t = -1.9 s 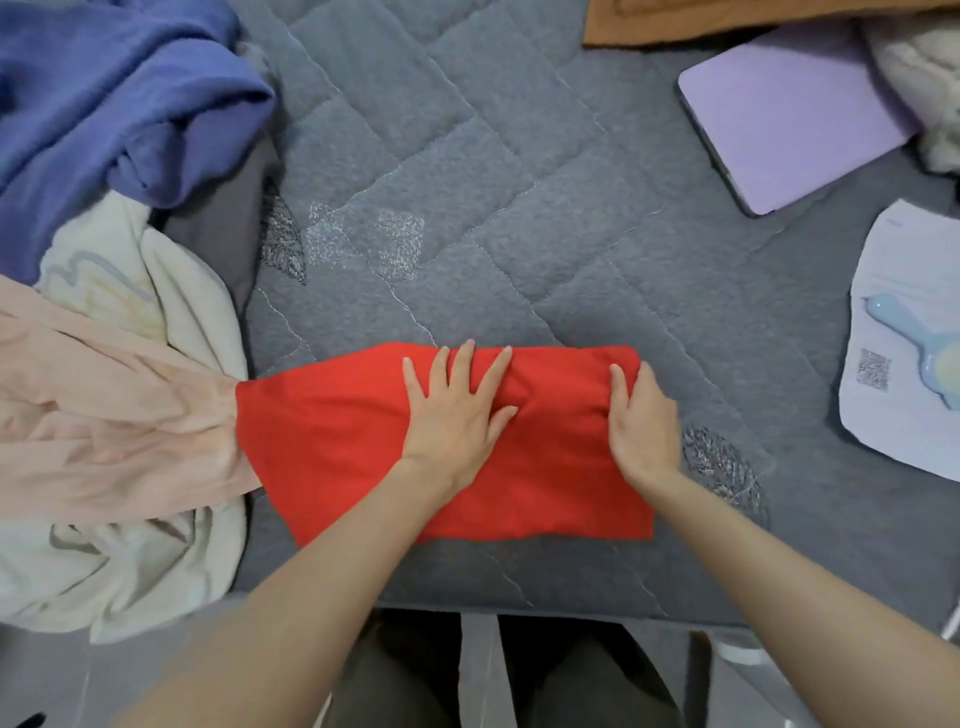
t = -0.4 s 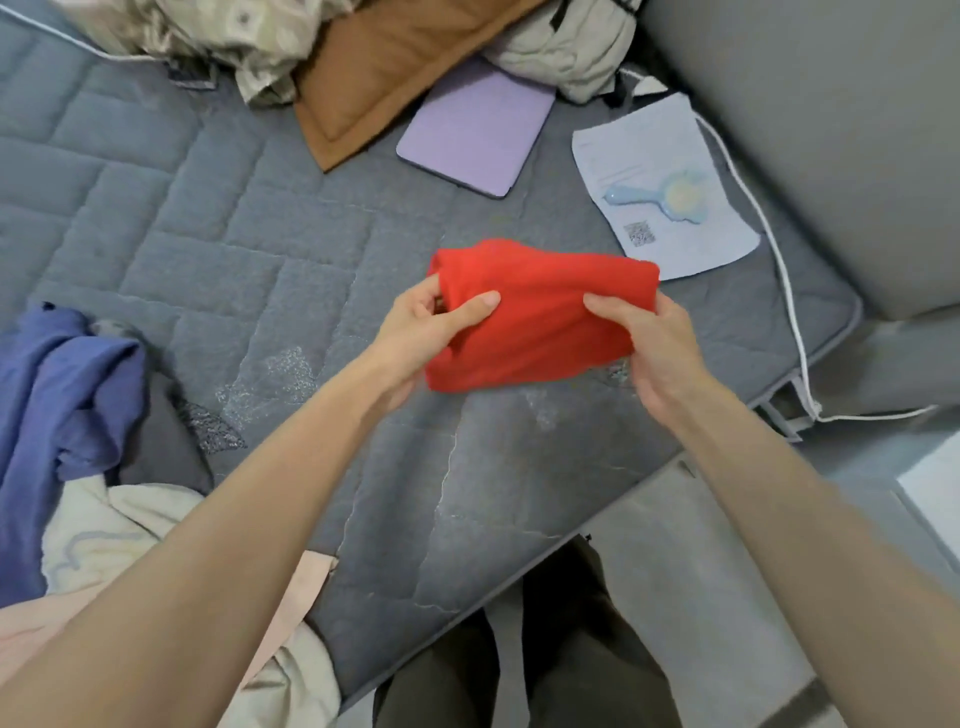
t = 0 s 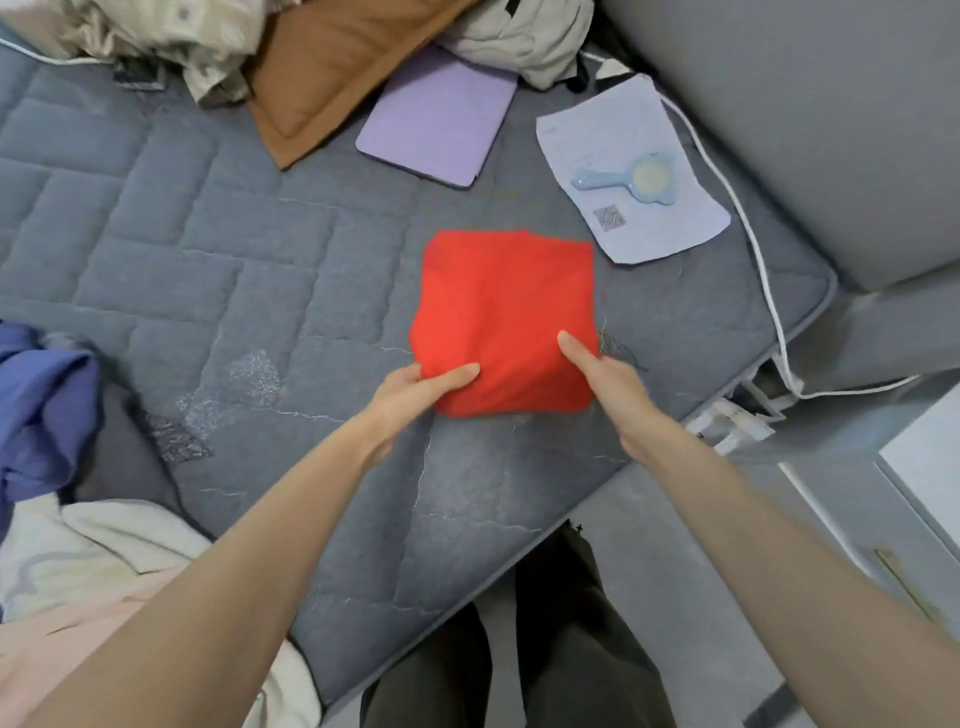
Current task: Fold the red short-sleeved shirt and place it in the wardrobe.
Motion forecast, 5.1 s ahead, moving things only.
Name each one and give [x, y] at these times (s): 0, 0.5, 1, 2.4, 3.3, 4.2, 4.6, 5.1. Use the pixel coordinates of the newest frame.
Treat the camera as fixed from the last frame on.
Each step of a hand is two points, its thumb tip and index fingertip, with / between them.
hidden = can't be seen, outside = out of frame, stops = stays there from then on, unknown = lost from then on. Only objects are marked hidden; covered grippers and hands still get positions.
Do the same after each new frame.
red short-sleeved shirt: [507, 321] [499, 396] [500, 402] outside hidden hidden hidden hidden
left hand: [481, 372]/[465, 370] [485, 367]/[437, 350] [476, 362]/[416, 347] unknown
right hand: [551, 338]/[553, 353] [533, 383]/[546, 386] [529, 378]/[561, 374] outside unknown

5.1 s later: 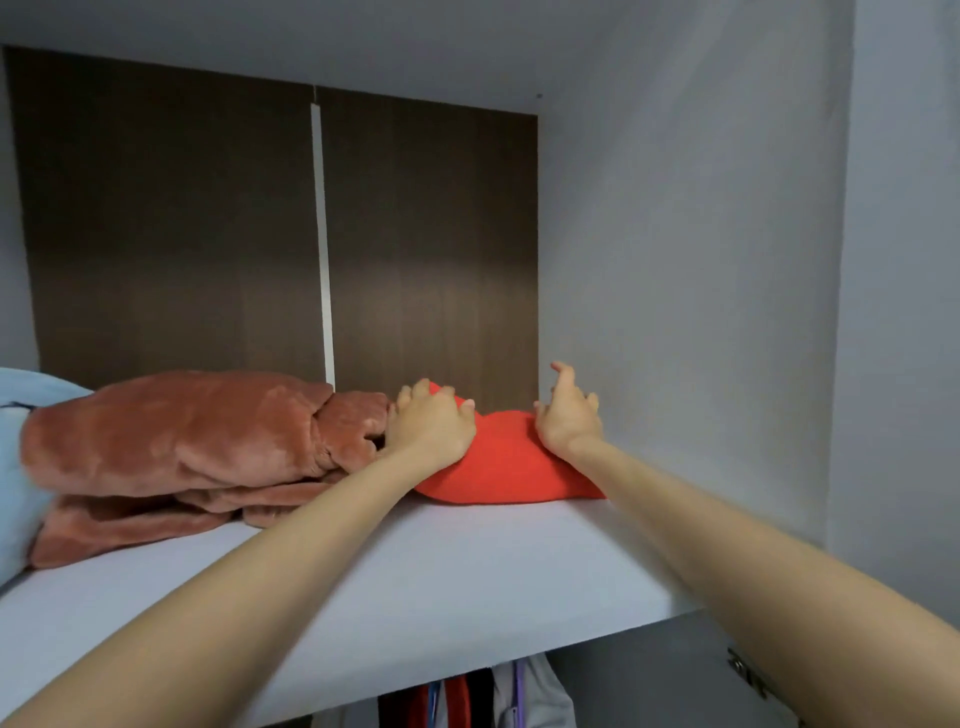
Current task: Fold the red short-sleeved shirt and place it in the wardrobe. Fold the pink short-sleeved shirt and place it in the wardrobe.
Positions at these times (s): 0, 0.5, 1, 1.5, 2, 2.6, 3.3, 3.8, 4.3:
red short-sleeved shirt: [502, 458] [477, 458] [490, 451] [490, 451] [490, 451] [490, 451] hidden hidden hidden
left hand: [462, 395]/[444, 386] [456, 430]/[434, 416] [467, 433]/[453, 396] [379, 599]/[405, 485] unknown
right hand: [541, 400]/[552, 366] [493, 424]/[483, 418] [533, 422]/[515, 393] [601, 597]/[561, 531] unknown

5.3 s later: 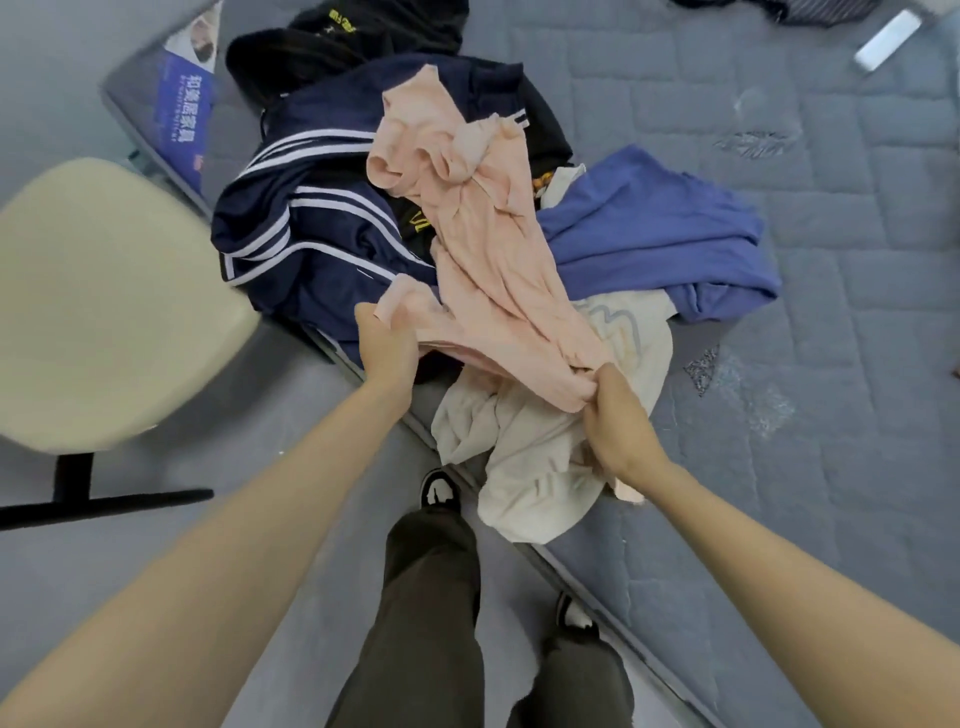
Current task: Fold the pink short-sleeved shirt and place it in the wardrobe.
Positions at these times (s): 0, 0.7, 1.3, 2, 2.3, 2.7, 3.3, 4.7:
pink short-sleeved shirt: [492, 270] [735, 539] [747, 578] [686, 504] [660, 467] [667, 447] [731, 394] [667, 376]
left hand: [397, 311]/[392, 316] [613, 649]/[596, 644] outside [581, 404]/[568, 375] [601, 334]/[607, 309] [618, 291]/[597, 296] [764, 199]/[759, 203] [587, 265]/[560, 244]
right hand: [594, 399]/[591, 394] [948, 578]/[902, 557] [929, 716]/[881, 669] [686, 426]/[665, 393] [657, 396]/[640, 359] [704, 352]/[699, 346] [842, 297]/[843, 297] [670, 244]/[663, 216]

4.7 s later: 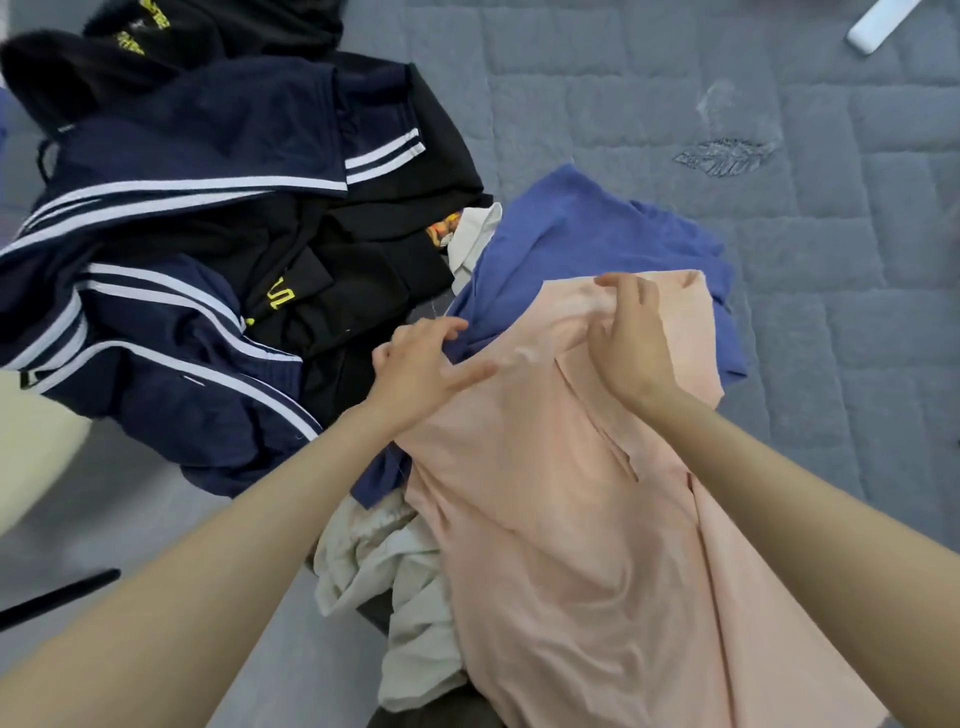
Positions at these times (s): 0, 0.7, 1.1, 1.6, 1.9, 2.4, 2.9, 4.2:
pink short-sleeved shirt: [600, 518] [592, 586] [597, 584] [592, 582] [577, 626] [572, 592] [560, 626] [622, 563]
left hand: [495, 359]/[466, 321] [400, 465]/[362, 472] [376, 410]/[370, 404] [354, 475]/[341, 487] [323, 431]/[331, 446] [326, 549]/[314, 547] [292, 534]/[255, 556] [397, 437]/[384, 441]
right hand: [606, 325]/[597, 284] [452, 431]/[448, 425] [425, 525]/[439, 524] [431, 510]/[440, 504] [421, 596]/[441, 603] [377, 645]/[386, 619] [366, 674]/[361, 661] [519, 477]/[544, 438]

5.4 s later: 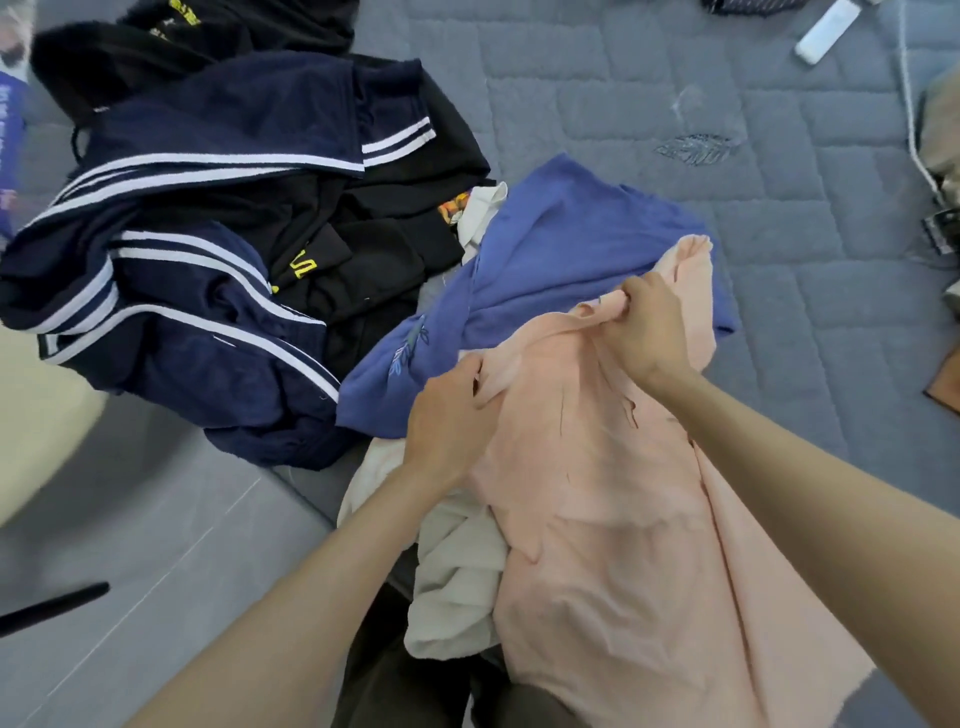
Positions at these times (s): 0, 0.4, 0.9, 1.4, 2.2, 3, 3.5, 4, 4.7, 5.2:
pink short-sleeved shirt: [622, 510] [714, 635] [726, 630] [681, 604] [705, 651] [748, 680] [727, 661] outside outside [832, 722]
left hand: [497, 383]/[481, 400] [667, 561]/[649, 565] [641, 578]/[635, 549] [510, 516]/[525, 498] [602, 581]/[578, 559] outside/[718, 726] [745, 589]/[706, 580] [860, 675]/[868, 557] outside outside
right hand: [603, 312]/[617, 320] [762, 446]/[771, 471] [780, 584]/[759, 548] [691, 433]/[673, 416] [763, 500]/[758, 493] [884, 677]/[882, 660] [804, 669]/[798, 687] outside outside outside

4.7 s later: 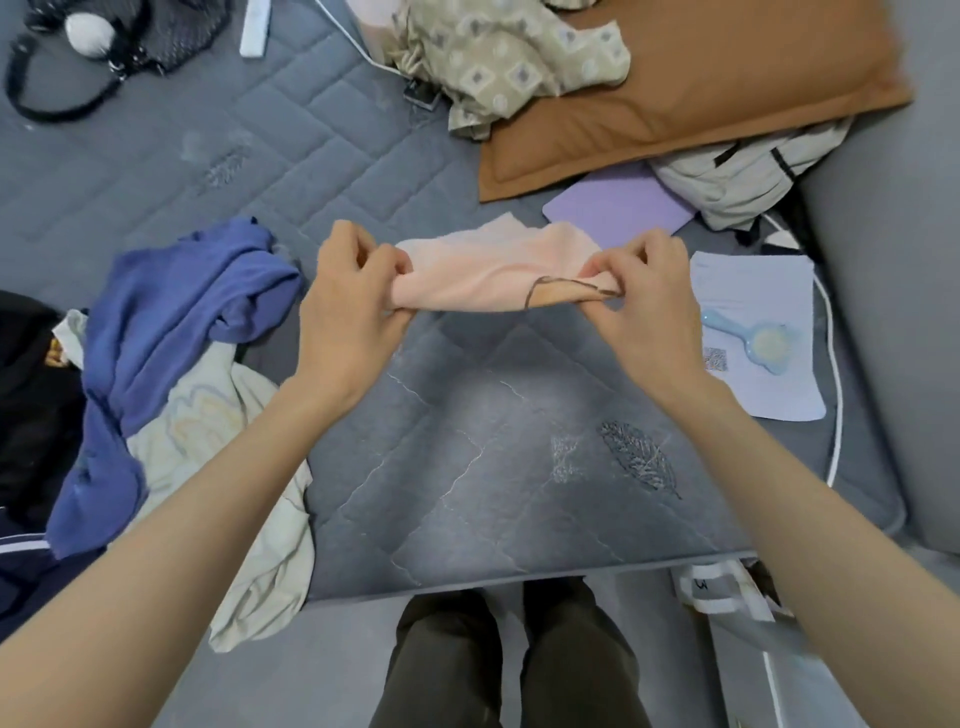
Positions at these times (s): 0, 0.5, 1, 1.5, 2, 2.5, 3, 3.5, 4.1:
pink short-sleeved shirt: [502, 270] [488, 450] [492, 424] [487, 419] [446, 444] outside hidden hidden hidden
left hand: [408, 296]/[397, 265] [438, 535]/[430, 512] [428, 390]/[416, 384] [451, 395]/[429, 407] [375, 443]/[384, 456] outside unknown
right hand: [576, 289]/[586, 273] [553, 527]/[560, 512] [549, 395]/[570, 389] [511, 402]/[533, 401] [472, 412]/[475, 395] [343, 715]/[345, 664] unknown

